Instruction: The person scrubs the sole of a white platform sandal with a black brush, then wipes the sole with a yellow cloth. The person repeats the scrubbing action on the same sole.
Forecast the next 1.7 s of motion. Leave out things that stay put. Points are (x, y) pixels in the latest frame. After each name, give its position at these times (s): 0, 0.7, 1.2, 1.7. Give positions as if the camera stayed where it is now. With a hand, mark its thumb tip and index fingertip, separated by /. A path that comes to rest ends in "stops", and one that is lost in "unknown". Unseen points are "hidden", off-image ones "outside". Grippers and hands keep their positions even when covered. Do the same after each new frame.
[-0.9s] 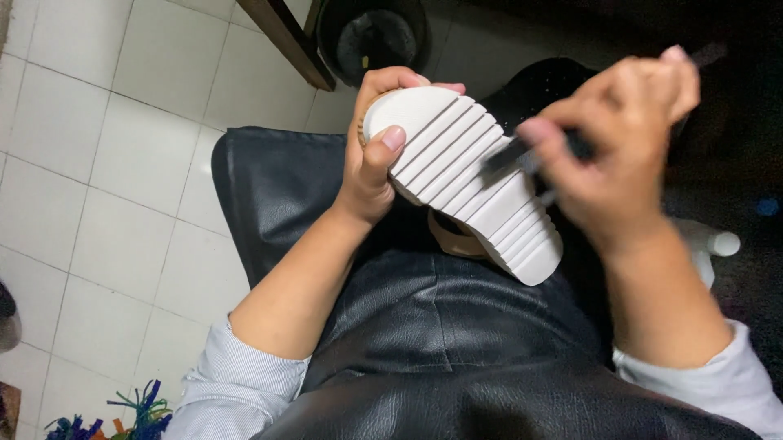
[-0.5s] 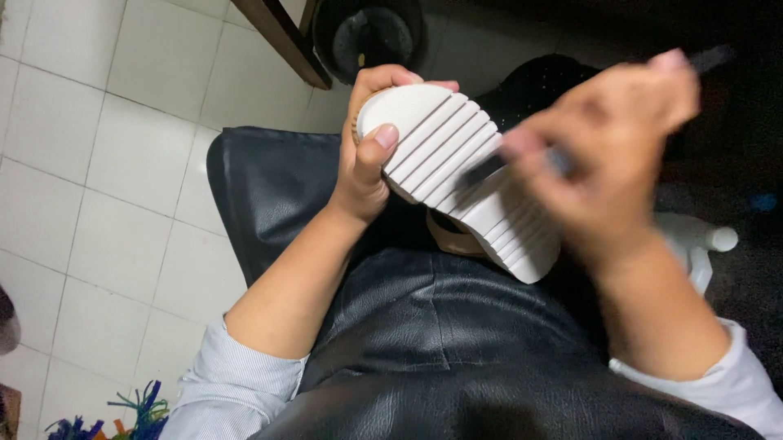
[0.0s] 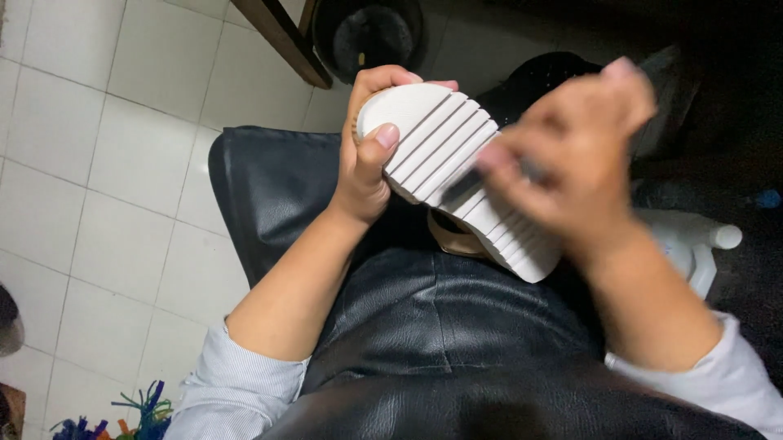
black brush: (529, 165) (551, 140) (591, 126) (523, 153)
right hand: (483, 157)/(497, 148) (503, 127)/(517, 124) (537, 106)/(560, 109) (454, 176)/(470, 169)

